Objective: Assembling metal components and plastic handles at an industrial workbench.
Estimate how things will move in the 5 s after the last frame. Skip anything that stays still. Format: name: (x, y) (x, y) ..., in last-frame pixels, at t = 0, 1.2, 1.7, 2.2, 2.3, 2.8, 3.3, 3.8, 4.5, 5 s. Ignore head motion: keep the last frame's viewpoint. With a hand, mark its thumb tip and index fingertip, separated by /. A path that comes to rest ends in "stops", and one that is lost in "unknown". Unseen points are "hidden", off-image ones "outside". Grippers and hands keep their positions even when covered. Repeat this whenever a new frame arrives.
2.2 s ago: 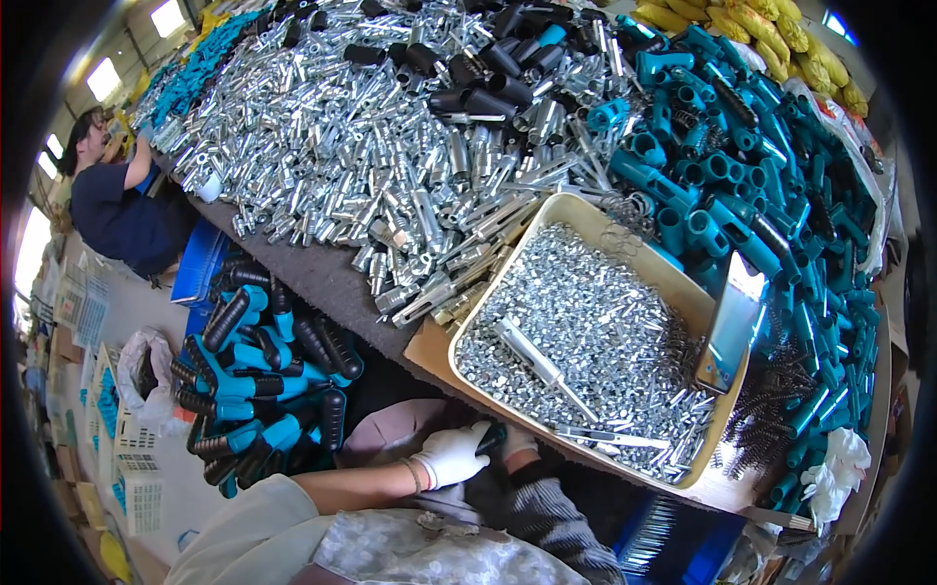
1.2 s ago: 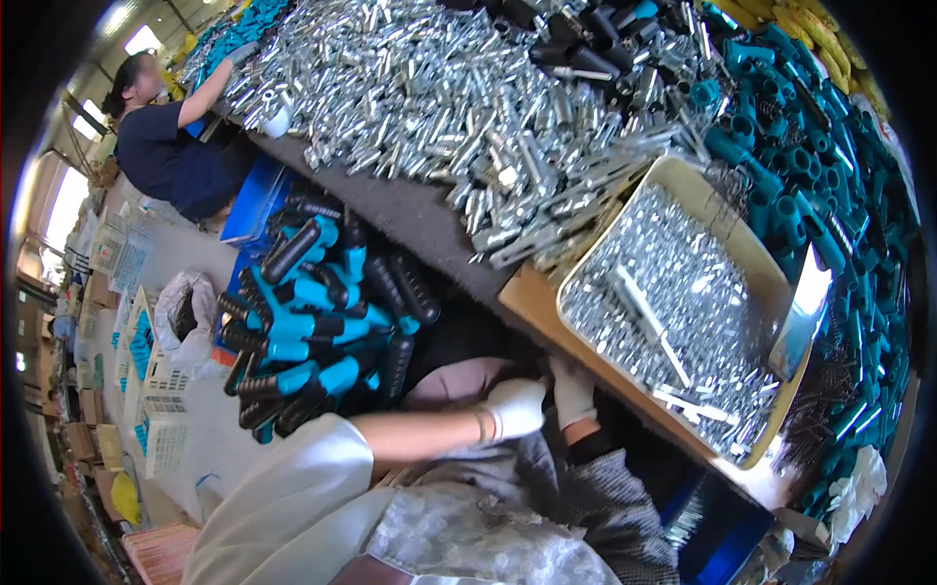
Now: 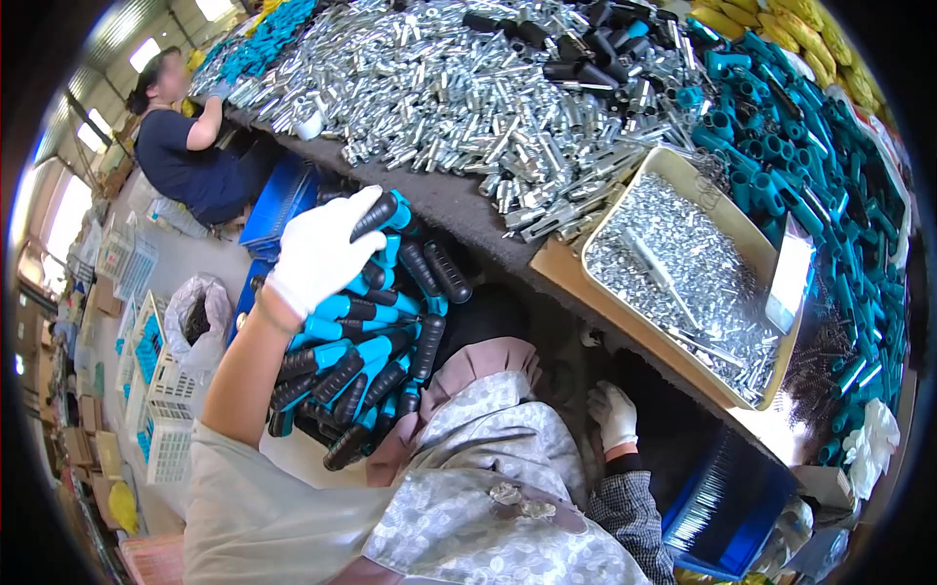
teal handle assembly with black grip: (379, 215) (368, 304) hidden hidden hidden hidden hidden hidden hidden hidden
silver metal sleeve tube: hidden hidden hidden hidden hidden hidden hidden hidden (574, 221) (579, 416)
slotted metal body with stem: hidden hidden hidden hidden hidden hidden hidden hidden (729, 121) (669, 426)
left hand: (374, 241)/(374, 192) (380, 318)/(366, 272) (398, 309)/(395, 281) (415, 283)/(410, 268) (420, 278)/(413, 269) (573, 128)/(577, 126) (579, 139)/(582, 125) (585, 121)/(590, 118) (541, 221)/(561, 204) (583, 444)/(590, 406)
right hand: (613, 385)/(601, 381) (601, 382)/(590, 379) (592, 383)/(580, 379) (588, 393)/(581, 387) (591, 392)/(581, 387) (576, 371)/(560, 358) (612, 154)/(629, 142) (637, 120)/(638, 114) (743, 192)/(730, 163) (639, 439)/(652, 401)

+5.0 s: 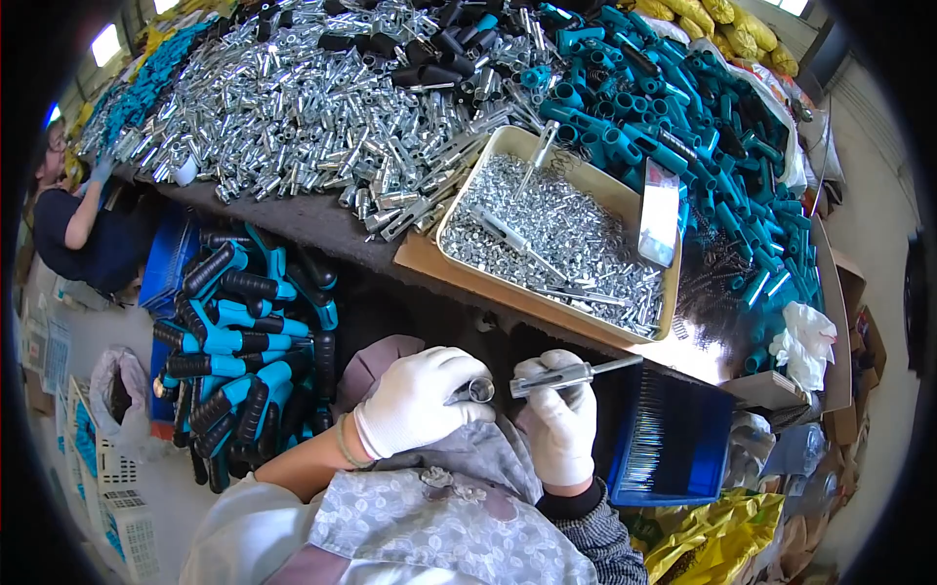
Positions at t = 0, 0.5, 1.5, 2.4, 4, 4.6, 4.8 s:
silver metal sleeve tube: (474, 390) (458, 387) (458, 352) (466, 413) (454, 380) (420, 389) (414, 399)
slotted metal body with stem: (564, 377) (482, 378) (496, 390) (496, 421) (501, 357) (473, 376) (465, 395)
thin metal plunger rod: hidden hidden hidden hidden (519, 416) (528, 390) (557, 395)
dark coil spring: hidden hidden hidden hidden (531, 338) (506, 365) (500, 392)
left hand: (487, 416)/(481, 379) (474, 404)/(471, 375) (463, 350)/(461, 318) (471, 428)/(476, 410) (479, 399)/(481, 354) (448, 401)/(450, 364) (443, 419)/(446, 385)
right hand: (537, 396)/(541, 359) (508, 359)/(518, 326) (517, 430)/(518, 402) (646, 422)/(644, 421) (516, 427)/(510, 405) (537, 403)/(535, 396) (578, 400)/(578, 393)

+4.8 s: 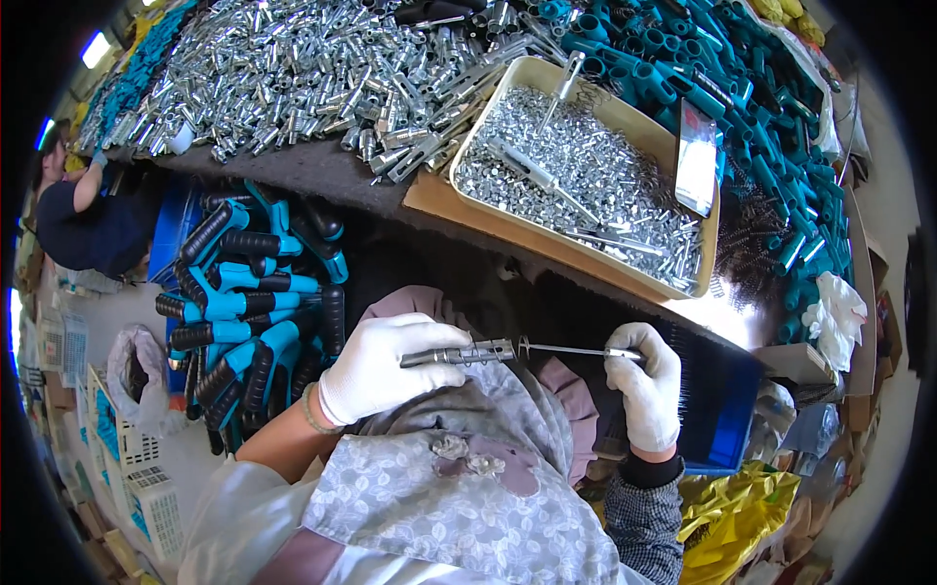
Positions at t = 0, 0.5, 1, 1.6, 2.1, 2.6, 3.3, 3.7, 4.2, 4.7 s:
silver metal sleeve tube: (426, 357) (438, 377) (438, 385) (447, 373) (464, 367) (450, 357) (450, 343) (442, 369) (444, 396) hidden
slotted metal body with stem: (483, 351) (496, 373) (499, 388) (507, 363) (513, 361) (501, 353) (509, 334) (500, 370) hidden hidden
thin metal plunger rod: (586, 351) (562, 371) (543, 386) hidden hidden hidden hidden hidden hidden hidden
dark coil spring: (523, 348) (536, 371) (527, 386) (537, 362) (536, 356) (535, 351) (541, 326) hidden hidden hidden
teal plastic housing: hidden hidden hidden hidden hidden hidden (801, 152) (578, 369) (509, 399) (512, 399)
left hand: (459, 379)/(462, 340) (469, 394)/(476, 362) (470, 406)/(477, 373) (478, 388)/(479, 362) (478, 378)/(483, 358) (476, 376)/(478, 348) (481, 361)/(481, 331) (476, 392)/(482, 358) (473, 428)/(484, 383) (500, 430)/(527, 373)
right hand: (609, 358)/(608, 350) (563, 383)/(561, 369) (522, 397)/(538, 371) (538, 396)/(535, 365) (553, 389)/(533, 367) (790, 207)/(788, 203) (801, 185)/(793, 173) (582, 399)/(577, 350) (514, 417)/(514, 377) (530, 409)/(520, 338)

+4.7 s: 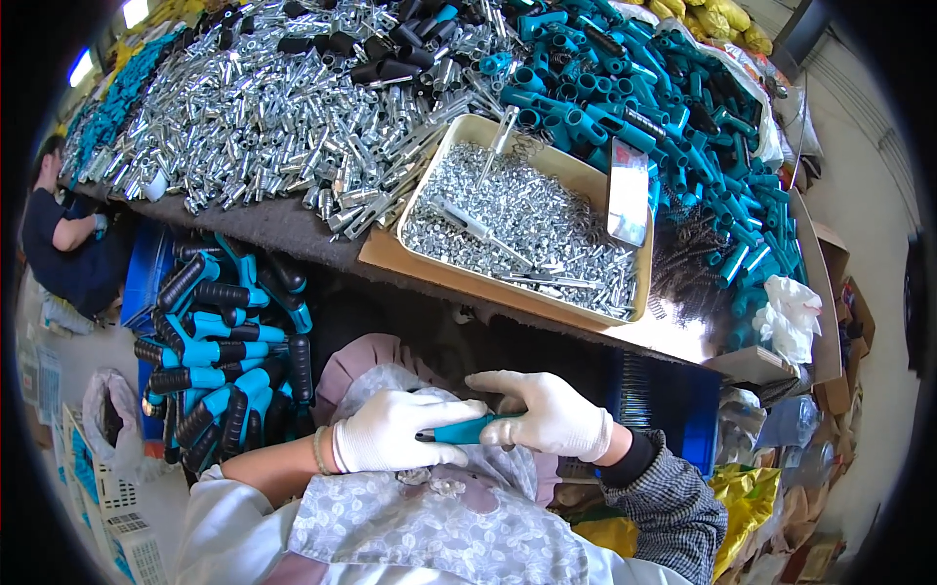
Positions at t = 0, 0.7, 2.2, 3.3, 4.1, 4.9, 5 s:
teal plastic housing: (467, 430) (468, 409) (454, 414) (445, 381) (439, 396) (449, 373) (452, 372)
left hand: (459, 459)/(478, 405) (480, 430)/(490, 387) (445, 442)/(453, 400) (428, 405)/(435, 361) (437, 415)/(450, 341) (433, 404)/(436, 364) (435, 403)/(435, 361)
right hand: (484, 438)/(470, 375) (479, 401)/(472, 370) (466, 429)/(469, 406) (530, 244)/(532, 245) (462, 411)/(450, 375) (537, 233)/(545, 226) (530, 236)/(539, 230)

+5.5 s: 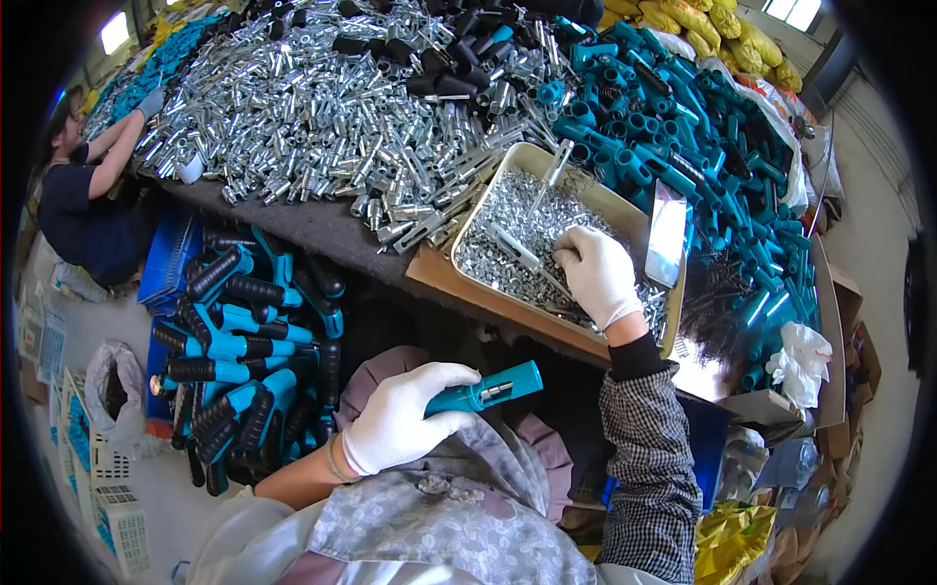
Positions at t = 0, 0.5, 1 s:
teal plastic housing: (488, 390) (477, 376) (473, 357)
left hand: (468, 421)/(470, 377) (460, 411)/(460, 366) (455, 394)/(459, 361)
right hand: (559, 253)/(561, 247) (569, 253)/(573, 252) (600, 258)/(599, 246)

